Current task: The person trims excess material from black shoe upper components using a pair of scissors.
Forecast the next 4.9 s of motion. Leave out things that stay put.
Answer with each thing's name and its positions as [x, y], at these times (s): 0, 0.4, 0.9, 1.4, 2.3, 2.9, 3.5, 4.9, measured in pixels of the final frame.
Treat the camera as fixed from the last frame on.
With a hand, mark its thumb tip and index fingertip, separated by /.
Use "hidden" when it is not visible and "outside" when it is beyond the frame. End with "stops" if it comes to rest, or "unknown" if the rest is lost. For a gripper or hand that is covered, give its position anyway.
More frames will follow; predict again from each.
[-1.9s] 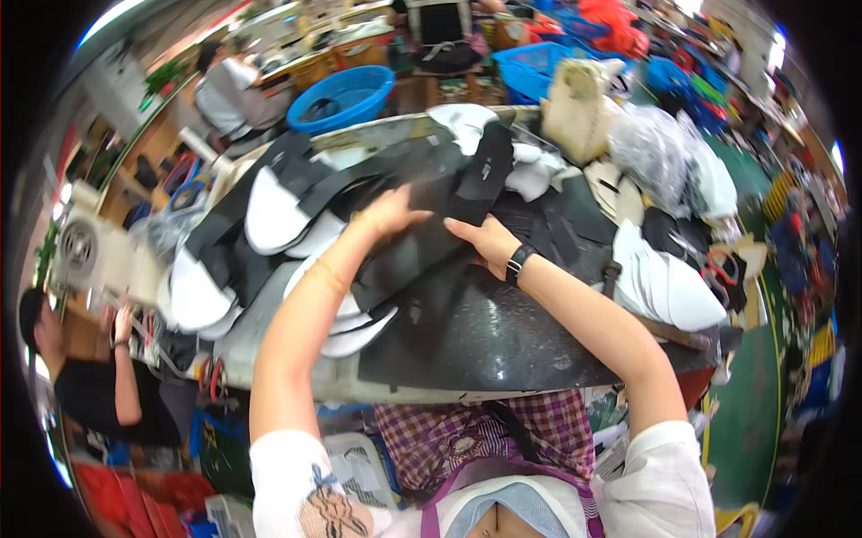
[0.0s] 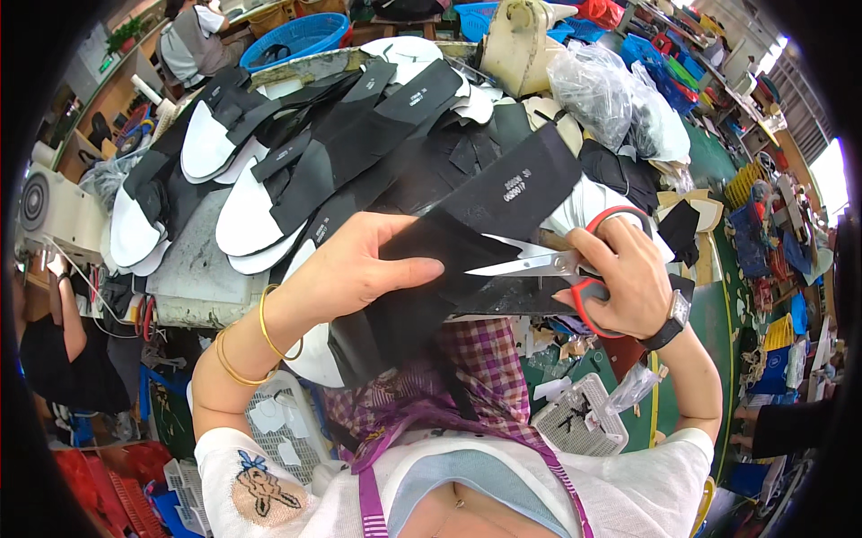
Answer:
red-handled scissors: [568, 264] [562, 267] [539, 267] [549, 267] [553, 215] [572, 259] [554, 268] [575, 224]
black shoe upper with white toe: [438, 269] [435, 273] [440, 278] [444, 293] [485, 240] [436, 209] [442, 219] [516, 238]
left hand: [441, 272]/[452, 250] [448, 277]/[458, 258] [452, 287]/[462, 267] [473, 297]/[488, 266] [469, 301]/[480, 288] [434, 256]/[441, 222] [431, 268]/[444, 239] [497, 324]/[509, 262]
right hand: [570, 294]/[576, 243] [561, 305]/[568, 247] [537, 311]/[540, 241] [542, 323]/[552, 244] [536, 245]/[544, 209] [591, 283]/[579, 229] [576, 278]/[554, 233] [524, 267]/[546, 223]

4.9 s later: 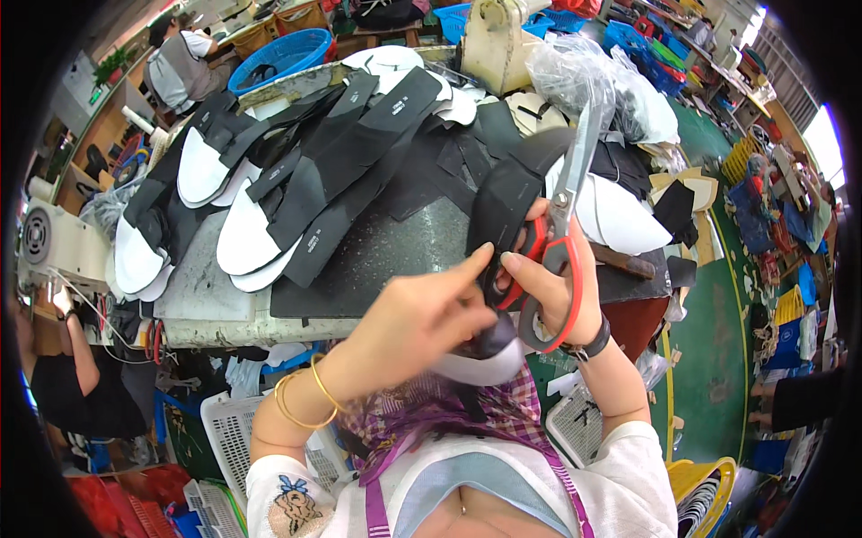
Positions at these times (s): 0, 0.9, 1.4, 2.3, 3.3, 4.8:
red-handled scissors: [559, 215] [493, 238] [484, 244] [470, 235] [517, 142] [506, 217]
black shoe upper with white toe: [501, 235] [432, 194] [420, 193] [415, 206] [584, 167] [584, 167]
black shoe upper with white toe: [330, 168] [330, 168] [330, 168] [330, 168] [355, 150] [428, 249]
left hand: [487, 321]/[494, 259] [399, 150]/[386, 116] [388, 169]/[387, 139] [404, 195]/[393, 166] [346, 159]/[336, 145] [443, 239]/[449, 230]
right hand: [509, 263]/[527, 217] [462, 253]/[455, 208] [466, 256]/[460, 226] [455, 253]/[449, 227] [533, 157]/[525, 125] [509, 248]/[504, 205]

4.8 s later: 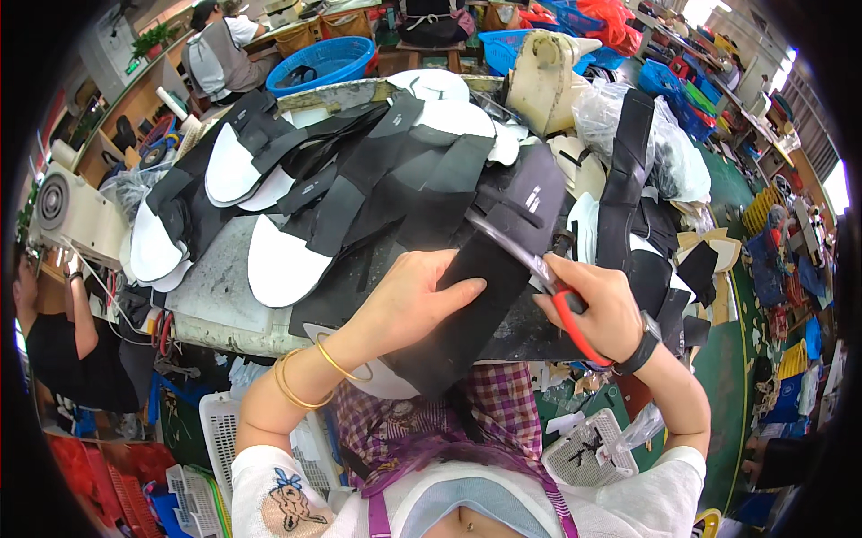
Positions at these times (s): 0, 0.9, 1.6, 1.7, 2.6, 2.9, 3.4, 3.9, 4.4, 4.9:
red-handled scissors: [545, 274] [583, 286] [578, 292] [572, 292] [595, 264] [584, 259] [548, 240] [523, 282] [523, 282] [529, 278]
black shoe upper with white toe: [465, 296] [474, 237] [492, 246] [503, 251] [545, 244] [510, 282] [479, 268] [448, 228] [452, 228] [456, 224]
left hand: [482, 289]/[487, 278] [473, 295]/[481, 265] [492, 309]/[504, 287] [499, 316]/[508, 298] [548, 360]/[553, 313] [532, 292]/[540, 245] [484, 246]/[506, 215] [425, 194]/[428, 153] [437, 204]/[438, 163] [465, 223]/[469, 183]
right hand: [543, 304]/[546, 262] [606, 309]/[596, 264] [602, 301]/[584, 265] [603, 293]/[584, 256] [554, 291]/[582, 238] [550, 306]/[559, 256] [527, 278]/[519, 221] [511, 297]/[501, 251] [514, 299]/[504, 262] [519, 302]/[503, 262]

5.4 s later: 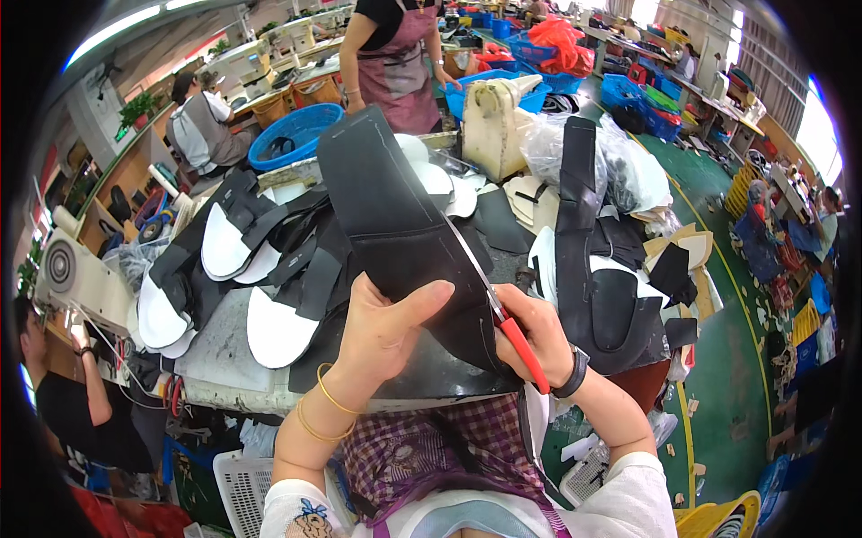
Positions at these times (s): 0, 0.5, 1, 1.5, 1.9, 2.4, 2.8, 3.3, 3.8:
red-handled scissors: [498, 311] [679, 205] [679, 154] [480, 223] [460, 248] [498, 291] [508, 308] [511, 311] [503, 322]
black shoe upper with white toe: [438, 280] [614, 281] [581, 237] stops
black shoe upper with white toe: hidden hidden [405, 272] [421, 278] [419, 306] [400, 317] [417, 321] [431, 332] [445, 326]
left hand: [444, 291]/[442, 255] [521, 184]/[521, 169] [397, 264]/[383, 245] [427, 278]/[417, 262] [404, 307]/[411, 305] [396, 327]/[411, 308] [409, 339]/[425, 315] [434, 338]/[449, 325] [450, 330]/[463, 318]
right hand: [492, 328]/[480, 294] [649, 220]/[653, 206] [664, 163]/[679, 144] [465, 246]/[477, 225] [446, 279]/[452, 256] [517, 301]/[494, 272] [534, 315]/[506, 291] [536, 317]/[507, 294] [508, 341]/[500, 305]

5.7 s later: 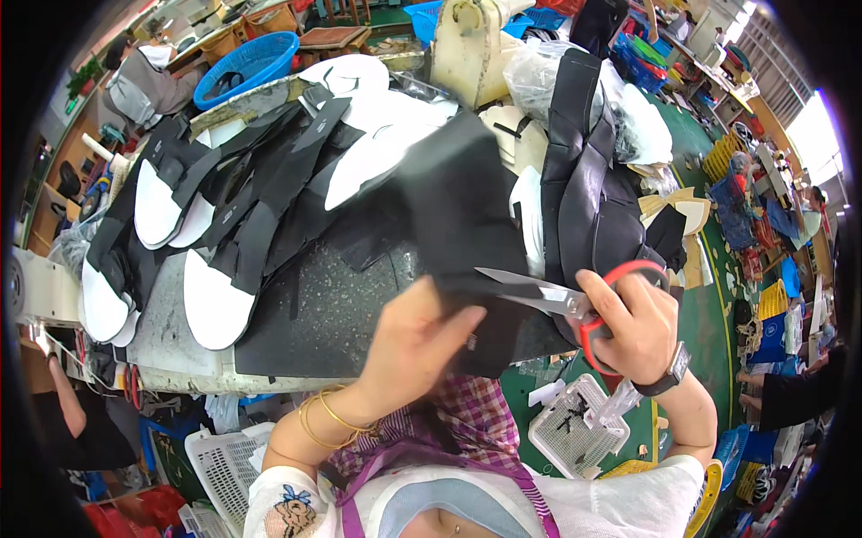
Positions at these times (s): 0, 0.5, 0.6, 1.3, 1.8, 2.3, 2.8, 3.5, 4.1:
red-handled scissors: [575, 304] [547, 295] [546, 298] [509, 321] [532, 308] [560, 279] [515, 302] [487, 355] [473, 336]
black shoe upper with white toe: [469, 222] [481, 236] [479, 236] [478, 285] [470, 272] [470, 289] [440, 326] [380, 311] [376, 298]
left hand: [479, 318]/[488, 293] [478, 329]/[487, 305] [473, 332]/[485, 306] [458, 350]/[452, 289] [456, 342]/[447, 270] [457, 336]/[441, 275] [388, 298]/[445, 283] [364, 294]/[360, 223] [387, 314]/[366, 212]
right hand: [599, 325]/[584, 275] [579, 297]/[554, 263] [575, 305]/[551, 272] [529, 344]/[525, 301] [558, 338]/[546, 286] [524, 316]/[546, 262] [495, 346]/[469, 308] [481, 374]/[464, 340] [473, 365]/[454, 334]

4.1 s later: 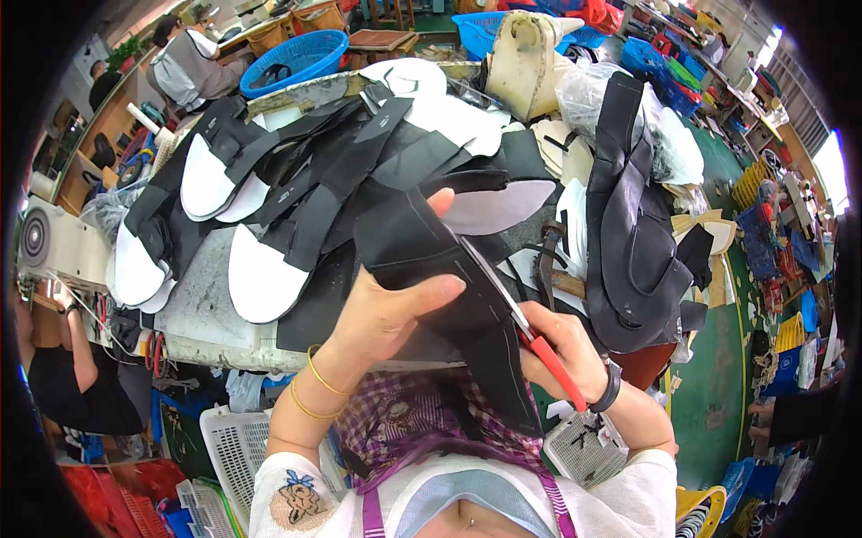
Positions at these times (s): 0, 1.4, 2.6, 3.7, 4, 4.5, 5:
red-handled scissors: [523, 325] [744, 292] [599, 235] [565, 282] [557, 277] [527, 282] [538, 230]
black shoe upper with white toe: [451, 276] [707, 206] [630, 182] stops
black shoe upper with white toe: [323, 202] hidden [341, 197] [427, 309] [424, 299] [429, 304] [453, 262]
left hand: [458, 292]/[441, 201] [751, 116]/[732, 89] [367, 167]/[351, 139] [451, 312]/[461, 302] [450, 307]/[466, 297] [467, 290]/[478, 286] [459, 316]/[465, 302]
right hand: [520, 353]/[506, 322] [691, 298]/[717, 263] [590, 269]/[607, 225] [583, 303]/[571, 259] [584, 292]/[562, 256] [536, 317]/[528, 265] [520, 256]/[537, 219]

